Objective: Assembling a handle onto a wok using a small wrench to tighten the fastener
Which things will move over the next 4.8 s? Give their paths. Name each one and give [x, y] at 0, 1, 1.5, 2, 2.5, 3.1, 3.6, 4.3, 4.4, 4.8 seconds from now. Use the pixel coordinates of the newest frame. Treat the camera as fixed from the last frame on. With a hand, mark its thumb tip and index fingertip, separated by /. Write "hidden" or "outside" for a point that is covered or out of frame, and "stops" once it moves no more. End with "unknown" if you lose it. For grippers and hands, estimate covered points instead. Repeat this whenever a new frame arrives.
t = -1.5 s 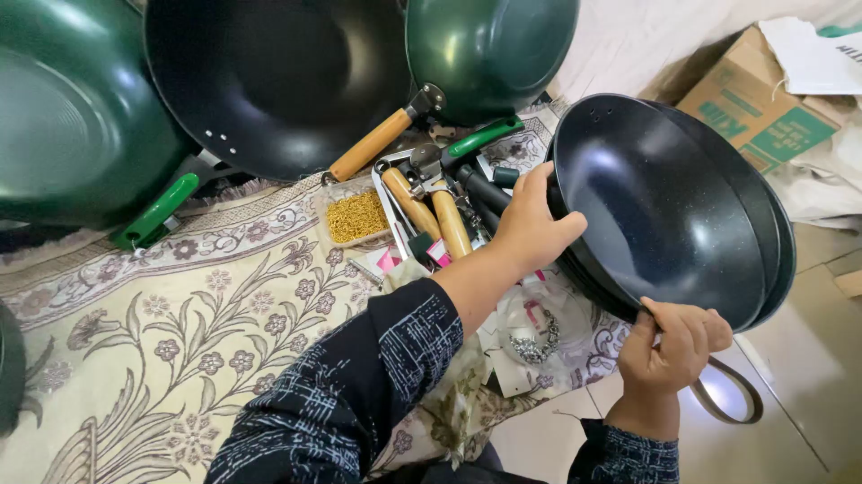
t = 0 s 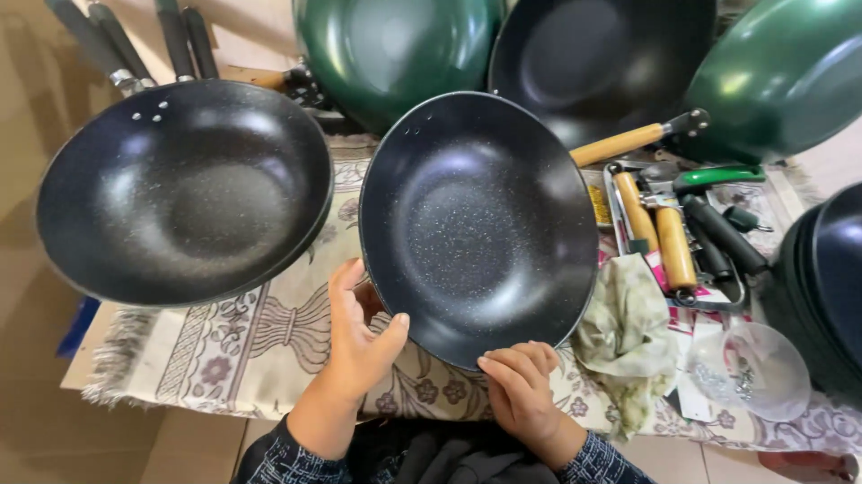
green wok with dark interior: [478, 229] [454, 225] [484, 202] [513, 267] [463, 285] [451, 256] [438, 255] [446, 264] stops
left hand: [399, 316]/[361, 264] [361, 309]/[331, 266] [359, 285]/[361, 282] [375, 347]/[394, 348] [352, 307]/[350, 292] [337, 289]/[373, 259] [376, 291]/[307, 256] [447, 371]/[450, 400] [462, 361]/[493, 353] [469, 356]/[501, 358]
right hand: [492, 370]/[481, 361] [561, 217]/[575, 203] [567, 222]/[558, 192] [584, 233]/[564, 205] [563, 247]/[544, 222] [557, 223]/[559, 214] [549, 222]/[548, 215] [550, 228]/[550, 216] [554, 226]/[555, 214] [567, 225]/[568, 209]

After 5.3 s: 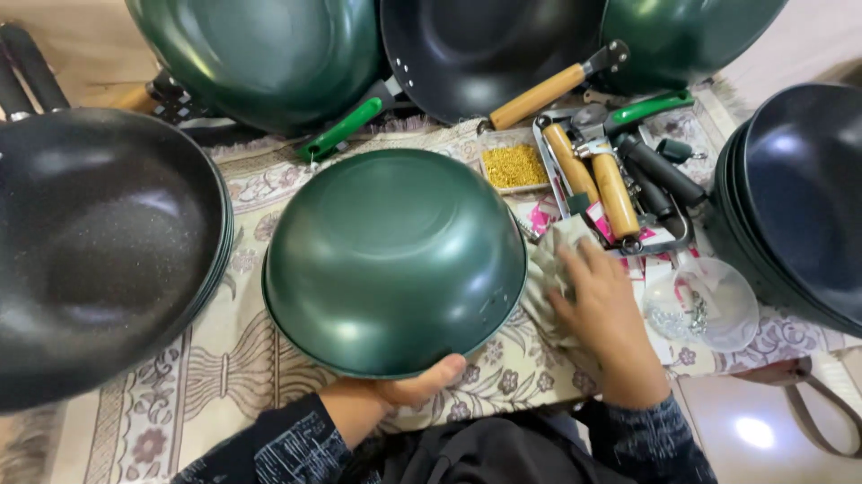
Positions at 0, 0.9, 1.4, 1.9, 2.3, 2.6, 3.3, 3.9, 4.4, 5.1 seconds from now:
green wok with dark interior: [393, 262] [382, 261] [372, 257] [370, 259] [369, 254] [349, 260] [382, 239] [362, 258] stops
metal handle bracket: [594, 147] [594, 147] [604, 154] [616, 163] [531, 284] [482, 313] [463, 330] [444, 345] [440, 357] [437, 358]
crumpled pale green cloth: [562, 276] [584, 299] stops
left hand: [455, 365]/[450, 306] [440, 364]/[444, 309] [427, 353]/[434, 305] [432, 359]/[447, 312] [430, 348]/[439, 307] [398, 344]/[425, 292] [434, 326]/[426, 313] [440, 355]/[423, 315] [434, 339]/[415, 315] [434, 339]/[417, 316]
right hand: [548, 290]/[559, 248] [576, 208]/[580, 191] [602, 161]/[598, 151] [620, 165]/[653, 157] [543, 305]/[559, 289] [489, 343]/[509, 334] [468, 364]/[477, 347] [435, 359]/[448, 356] [428, 377]/[440, 370] [423, 402]/[436, 374]

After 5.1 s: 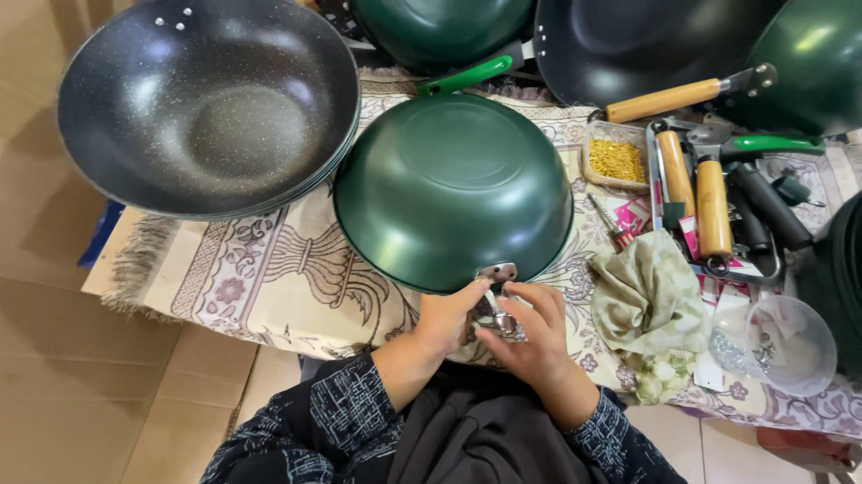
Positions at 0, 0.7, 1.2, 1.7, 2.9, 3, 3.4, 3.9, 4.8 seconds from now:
green wok with dark interior: [454, 192] [461, 171] [461, 170] [455, 171] [453, 172] [456, 170] [460, 174] [461, 175] [466, 178]
metal handle bracket: [498, 294] [509, 255] [515, 260] [510, 264] [513, 259] [515, 257] [509, 258] [509, 258] [513, 266]
left hand: [497, 280]/[487, 256] [493, 246]/[474, 222] [497, 251]/[468, 211] [493, 256]/[466, 217] [493, 240]/[482, 226] [495, 239]/[481, 217] [499, 238]/[477, 205] [502, 248]/[481, 215] [492, 246]/[485, 230]
right hand: [477, 325]/[500, 302] [843, 345]/[837, 342] [748, 338]/[743, 329] [749, 337]/[747, 337] [795, 312]/[802, 310] [704, 310]/[711, 308] [514, 245]/[514, 234] [494, 228]/[500, 208] [503, 255]/[505, 206]

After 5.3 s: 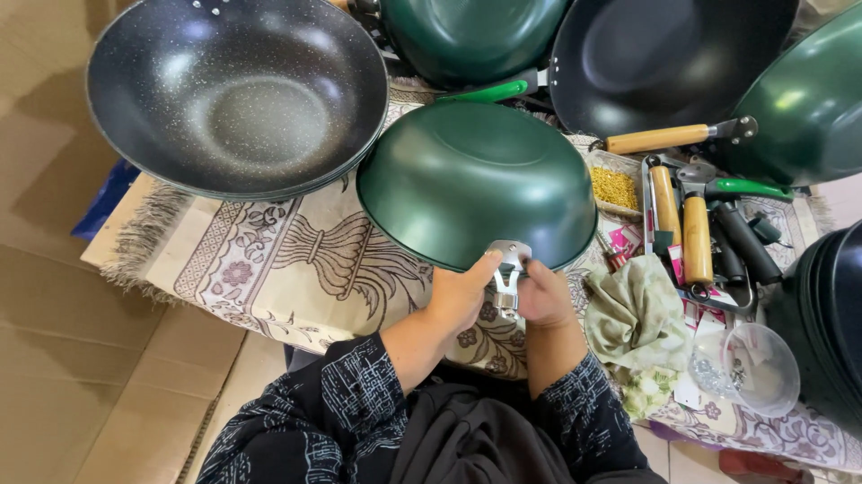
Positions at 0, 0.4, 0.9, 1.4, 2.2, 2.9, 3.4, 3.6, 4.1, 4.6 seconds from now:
green wok with dark interior: [477, 187] [478, 193] [490, 187] [506, 182] [529, 174] [515, 186] [509, 196] [510, 197] [519, 201] [499, 204]
metal handle bracket: [508, 276] [508, 283] [515, 281] [531, 267] [566, 239] [533, 263] [529, 279] [533, 282] [540, 286] [514, 295]
left hand: [501, 261]/[483, 229] [483, 295]/[482, 314] [512, 255]/[512, 249] [526, 242]/[528, 236] [550, 204]/[550, 206] [500, 320]/[498, 335] [515, 271]/[501, 239] [515, 274]/[497, 241] [525, 273]/[511, 240] [507, 277]/[490, 238]
right hand: [515, 277]/[510, 245] [527, 249]/[514, 240] [530, 249]/[526, 233] [532, 253]/[540, 231] [536, 251]/[567, 223] [551, 246]/[534, 246] [535, 270]/[537, 272] [540, 270]/[537, 275] [550, 273]/[542, 271] [603, 331]/[597, 316]

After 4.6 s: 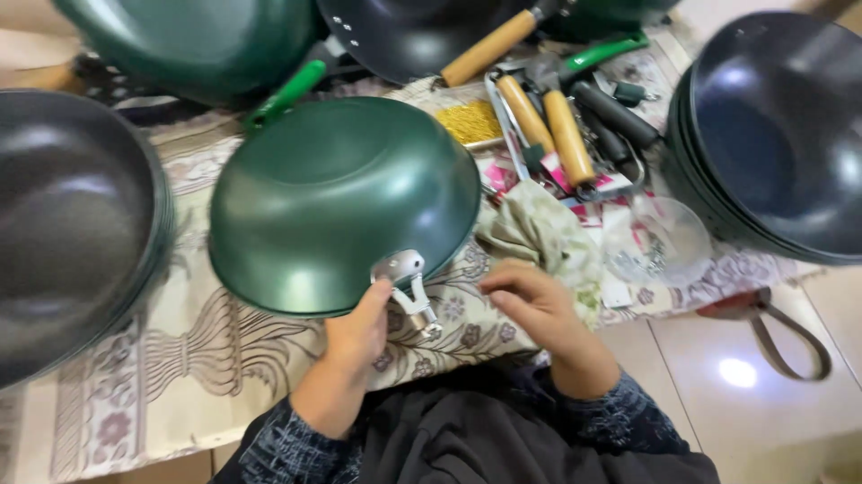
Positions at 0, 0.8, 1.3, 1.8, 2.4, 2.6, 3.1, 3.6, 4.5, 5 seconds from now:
green wok with dark interior: [345, 207] [334, 205] [332, 205] [328, 205] [327, 204] [328, 204] [325, 205] [324, 204] [332, 205] [319, 213]
clear round plastic fastener tub: [669, 241] [669, 241] [659, 237] [639, 242] [630, 236] stops
left hand: [390, 277]/[357, 245] [386, 286]/[367, 259] [386, 286]/[374, 266] [385, 283]/[369, 260] [386, 286]/[370, 254] [385, 282]/[371, 250] stops
right hand: [489, 294]/[478, 282] [646, 231]/[632, 229] [676, 231]/[702, 214] [684, 221]/[658, 203] [633, 232]/[629, 232] [627, 240]/[625, 239] [628, 240]/[626, 235] [628, 232]/[628, 231] [620, 234]/[628, 231] [469, 277]/[467, 272]

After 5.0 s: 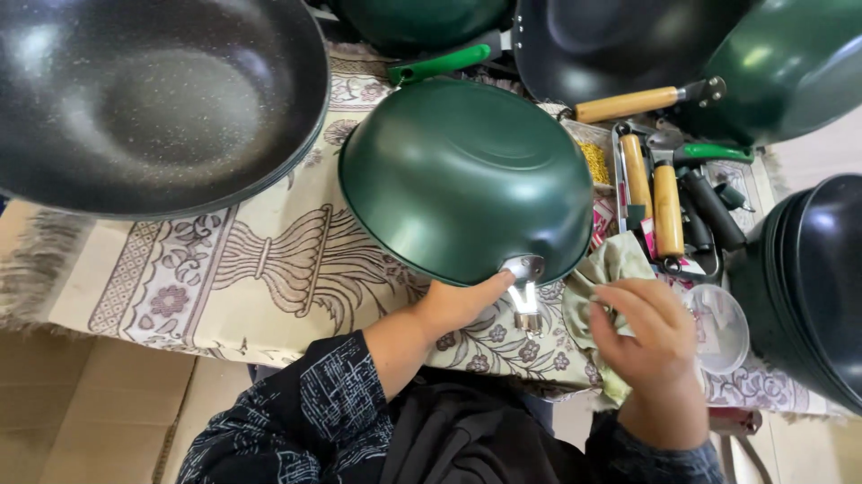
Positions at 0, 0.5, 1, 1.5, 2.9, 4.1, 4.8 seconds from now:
small metal nut: [594, 296] [523, 263] [521, 263] [519, 264] [530, 263] stops
right hand: [587, 299]/[591, 294] [527, 261]/[527, 259] [524, 263]/[524, 259] [526, 262]/[533, 254] [560, 261]/[539, 261] stops

